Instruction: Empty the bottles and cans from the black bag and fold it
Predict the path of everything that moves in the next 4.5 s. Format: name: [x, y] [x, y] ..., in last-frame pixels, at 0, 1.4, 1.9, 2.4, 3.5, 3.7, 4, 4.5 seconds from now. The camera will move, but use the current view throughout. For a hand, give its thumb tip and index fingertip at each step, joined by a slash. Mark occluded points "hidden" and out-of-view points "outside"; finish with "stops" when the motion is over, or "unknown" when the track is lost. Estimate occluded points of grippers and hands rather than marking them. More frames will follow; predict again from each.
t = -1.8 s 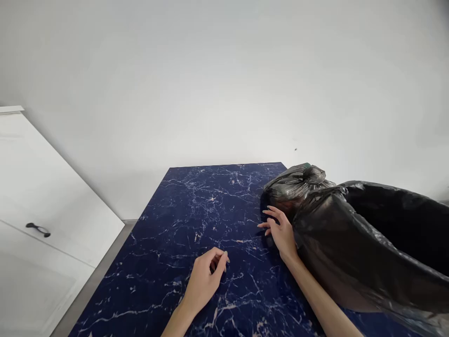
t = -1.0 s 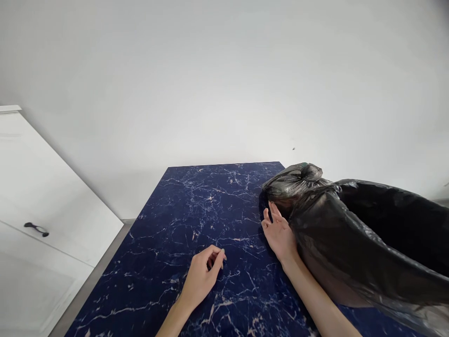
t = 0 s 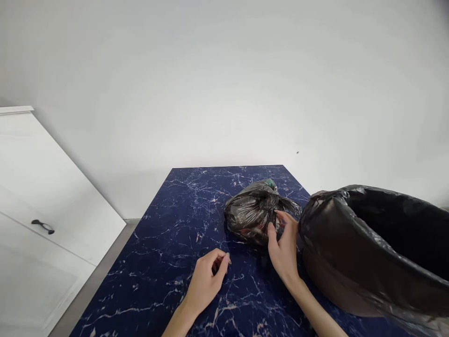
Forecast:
black plastic bag: [256, 213] [232, 230] [229, 221] [221, 216] [219, 221] [217, 227] [229, 229] [224, 230]
left hand: [230, 255]/[229, 270] [233, 236]/[238, 224] [224, 217]/[227, 216] [186, 195]/[184, 193] [196, 190]/[191, 180] [199, 195]/[193, 181] [199, 201]/[198, 185] [180, 204]/[174, 179]
right hand: [272, 225]/[276, 212] [247, 239]/[247, 233] [246, 233]/[245, 231] [264, 229]/[266, 229] [240, 211]/[235, 203] [225, 220]/[210, 221] [231, 222]/[231, 218] [233, 229]/[235, 229]

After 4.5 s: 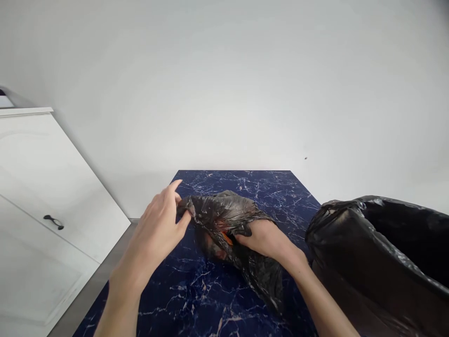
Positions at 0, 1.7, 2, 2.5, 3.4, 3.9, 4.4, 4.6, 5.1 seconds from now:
black plastic bag: [232, 236] [209, 267] [214, 273] [222, 275] [229, 261] [243, 255] [248, 250] [252, 246] [259, 262]
clear bottle with teal cap: hidden [67, 181] [152, 196] [153, 208] [149, 212] stops
clear bottle with teal cap: hidden hidden hidden hidden hidden [250, 229] [257, 231] [261, 232] [273, 236]
left hand: [189, 207]/[183, 182] [81, 172]/[55, 149] [166, 198]/[139, 179] [165, 207]/[145, 196] [218, 242]/[215, 208] [203, 229]/[215, 201] [224, 230]/[233, 207] [222, 221]/[229, 202] [194, 205]/[196, 187]
right hand: [240, 234]/[242, 234] [234, 297]/[226, 294] [227, 280]/[227, 283] [244, 271]/[214, 260] [241, 238]/[217, 217] [260, 230]/[257, 229] [259, 235]/[258, 220] [255, 221]/[254, 209] [277, 248]/[272, 217]

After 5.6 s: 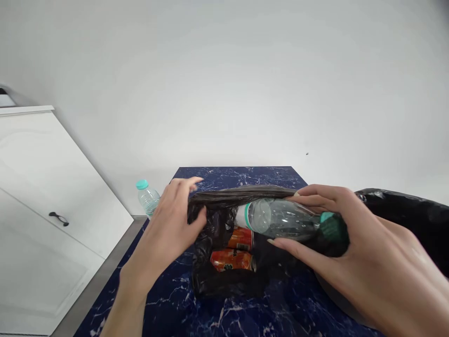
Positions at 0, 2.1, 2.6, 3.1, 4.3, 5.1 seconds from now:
black plastic bag: [249, 248] hidden hidden [235, 286] [233, 292] [233, 294]
clear bottle with teal cap: [288, 221] [136, 224] stops
orange soda can: [241, 240] [241, 240] [232, 247] [228, 251] [108, 264] [121, 263]
left hand: [201, 208]/[204, 183] [150, 220]/[126, 214] [134, 290]/[124, 287] [215, 302]/[212, 241] [105, 259]/[60, 259] [132, 251]/[102, 240]

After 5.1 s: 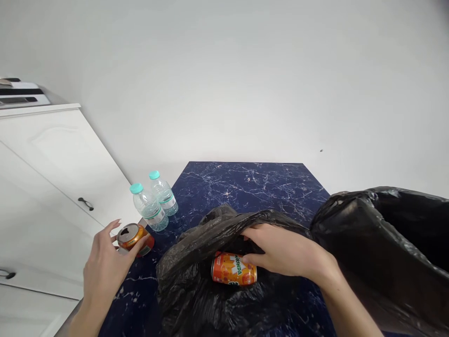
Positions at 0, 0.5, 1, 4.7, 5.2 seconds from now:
black plastic bag: [232, 275] [233, 276] [230, 274] [233, 300] [268, 316]
orange soda can: [234, 269] [233, 270] [229, 269] [121, 268] [121, 268]
left hand: [144, 231]/[120, 220] [144, 239]/[110, 223] [209, 270]/[217, 245] unknown
right hand: [246, 257]/[238, 241] [244, 269]/[240, 255] [240, 292]/[229, 260] [274, 281]/[275, 284] outside

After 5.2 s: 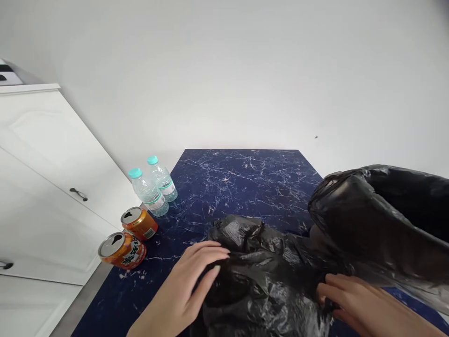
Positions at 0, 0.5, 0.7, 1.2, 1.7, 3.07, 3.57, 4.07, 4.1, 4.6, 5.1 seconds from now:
black plastic bag: [267, 281] [269, 283] [264, 281] [249, 275] [235, 270] hidden hidden [254, 287] [254, 287] [241, 278] [228, 268]
left hand: [212, 276]/[225, 262] [230, 249]/[238, 242] [231, 265]/[231, 237] [226, 255]/[233, 234] [208, 283]/[212, 241] unknown
right hand: [337, 304]/[319, 300] [293, 307]/[274, 278] [271, 310]/[268, 264] [263, 285]/[253, 251] [257, 251]/[253, 225] unknown

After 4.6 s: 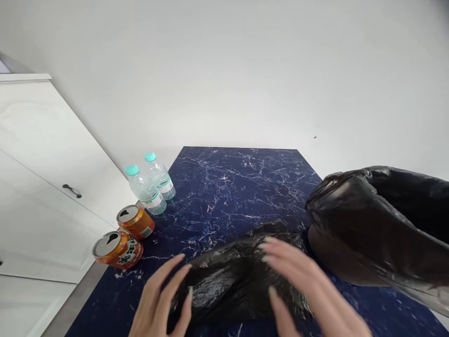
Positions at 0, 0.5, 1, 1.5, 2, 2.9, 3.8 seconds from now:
black plastic bag: [242, 278] [227, 267] [227, 262] [248, 267] [255, 276] [245, 246] [264, 210]
left hand: [187, 292]/[192, 267] [214, 297]/[216, 265] [192, 307]/[199, 273] unknown
right hand: [275, 283]/[262, 253] [231, 263]/[223, 236] [236, 247]/[225, 226] outside/[214, 305] [270, 296]/[257, 285] [229, 266]/[230, 237] [228, 251]/[240, 224]

